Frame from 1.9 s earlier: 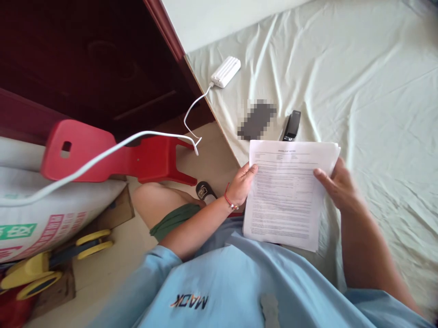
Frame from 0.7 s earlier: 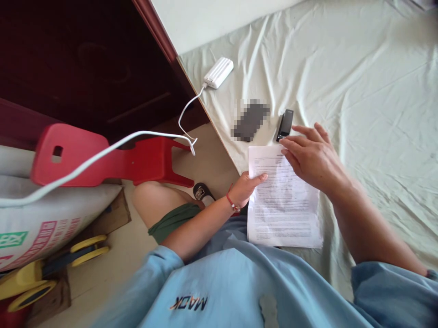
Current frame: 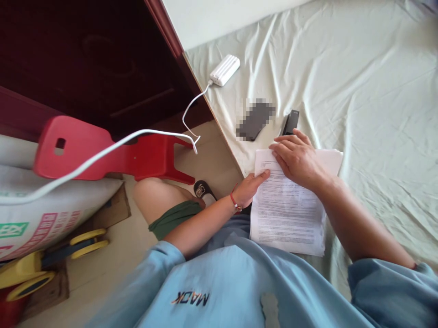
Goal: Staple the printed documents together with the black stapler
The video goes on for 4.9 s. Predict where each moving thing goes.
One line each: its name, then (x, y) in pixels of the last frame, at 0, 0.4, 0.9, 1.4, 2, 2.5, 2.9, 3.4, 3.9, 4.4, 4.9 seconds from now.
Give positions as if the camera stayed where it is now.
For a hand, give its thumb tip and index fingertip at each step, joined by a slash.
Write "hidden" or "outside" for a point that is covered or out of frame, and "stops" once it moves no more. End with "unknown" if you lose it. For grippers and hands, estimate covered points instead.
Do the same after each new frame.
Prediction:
stack of printed documents: (290, 202) (290, 203) (289, 200) (287, 197) (288, 196) (288, 197) (290, 198) (288, 199) (284, 190) (283, 188) (283, 202)
black stapler: (290, 124) (290, 124) (290, 124) (286, 129) (283, 133) (281, 137) (281, 138) (286, 130) stops
left hand: (272, 170)/(277, 171) (274, 170)/(280, 172) (270, 171)/(273, 173) (274, 167)/(278, 168) (276, 165)/(279, 165) (277, 165)/(277, 166) (277, 166)/(280, 165) (270, 168)/(271, 172) (256, 170)/(258, 167) (264, 195)/(267, 198) (262, 205)/(263, 213)
right hand: (274, 153)/(266, 152) (269, 154)/(259, 152) (267, 145)/(267, 153) unknown

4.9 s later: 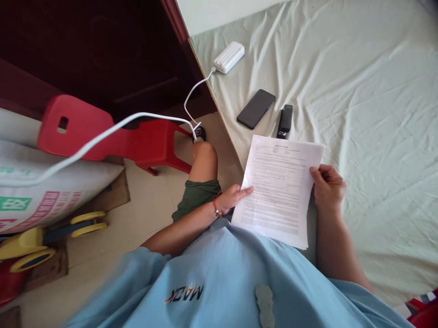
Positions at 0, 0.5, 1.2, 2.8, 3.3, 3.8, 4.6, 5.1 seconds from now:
stack of printed documents: (278, 190) (280, 192) (276, 188) (283, 184) (276, 198) (281, 185) stops
left hand: (256, 190)/(257, 200) (256, 200)/(259, 206) stops
right hand: (311, 167)/(312, 170) (310, 168)/(311, 170) (323, 212)/(319, 211) (324, 179)/(327, 175) (319, 227)/(308, 226) (318, 167)/(320, 164) (321, 180)/(325, 177) (322, 182)/(316, 179)

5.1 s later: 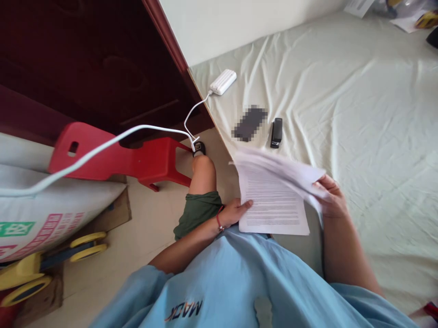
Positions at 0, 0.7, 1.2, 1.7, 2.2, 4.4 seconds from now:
stack of printed documents: (276, 190) (275, 184) (281, 181) (283, 181) (276, 188) (266, 184)
left hand: (253, 202)/(258, 209) (250, 198)/(255, 197) (249, 196)/(253, 196) (250, 197)/(252, 196) (250, 198)/(251, 195) (242, 192)/(247, 193)
right hand: (315, 185)/(310, 182) (297, 179)/(297, 175) (311, 173)/(313, 182) (312, 171)/(312, 172) (299, 177)/(304, 184) (340, 176)/(343, 166)

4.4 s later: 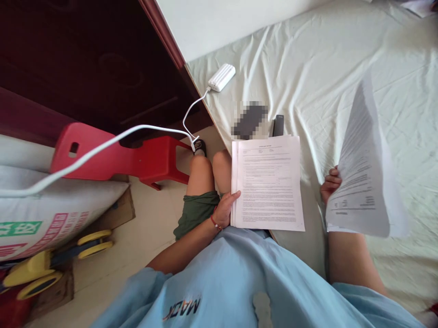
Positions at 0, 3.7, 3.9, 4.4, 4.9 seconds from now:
stack of printed documents: (267, 183) (281, 184) (281, 189) (285, 179) (284, 182)
left hand: (242, 192)/(248, 192) (250, 198)/(253, 197) stops
right hand: (344, 174)/(346, 164) (311, 176)/(318, 174) (306, 180)/(311, 179) (335, 172)/(341, 175) unknown

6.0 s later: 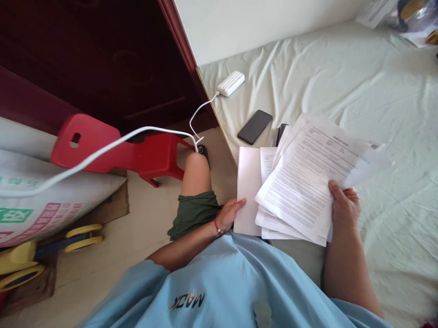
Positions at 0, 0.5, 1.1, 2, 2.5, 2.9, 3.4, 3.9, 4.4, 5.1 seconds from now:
stack of printed documents: (294, 185) (290, 187) (286, 186) (286, 186) (285, 187) (283, 189) (280, 191) (280, 190) (280, 187) (282, 185)
left hand: (248, 199)/(253, 203) (246, 196)/(256, 201) (246, 195)/(258, 199) (245, 193)/(257, 197) (242, 193)/(251, 195) (243, 192)/(245, 202) (240, 193)/(247, 199) (244, 192)/(247, 201) stops
right hand: (329, 180)/(331, 184) (312, 184)/(313, 182) (306, 184)/(306, 185) (308, 182)/(308, 183) (307, 183)/(306, 184) (304, 183)/(304, 184) (303, 185)/(305, 190) (303, 184)/(306, 190) (304, 181)/(305, 186) (304, 177)/(306, 182)

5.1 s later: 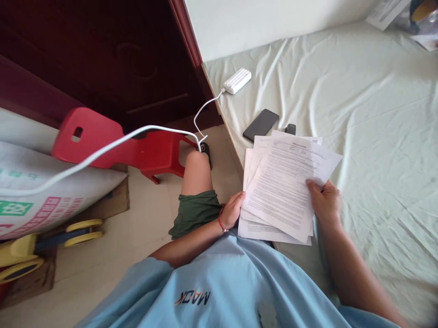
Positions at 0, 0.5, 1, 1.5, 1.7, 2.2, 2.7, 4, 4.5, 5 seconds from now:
stack of printed documents: (285, 187) (285, 187) (286, 196) (284, 197) (284, 197) (282, 196) (280, 198) (285, 208) (289, 207) (290, 207)
left hand: (247, 191)/(252, 201) (247, 191)/(252, 200) (246, 192)/(249, 197) (245, 189)/(252, 196) (246, 190)/(253, 199) (248, 192)/(251, 202) (248, 192)/(254, 198) (263, 199)/(262, 200) (285, 175)/(286, 181) (289, 173)/(285, 180)
right hand: (308, 180)/(310, 185) (308, 180)/(309, 184) (309, 187)/(308, 187) (304, 189)/(304, 190) (303, 190)/(302, 192) (305, 186)/(308, 193) (309, 186)/(309, 190) (303, 165)/(294, 165) (302, 161)/(291, 158) (294, 157)/(289, 164)

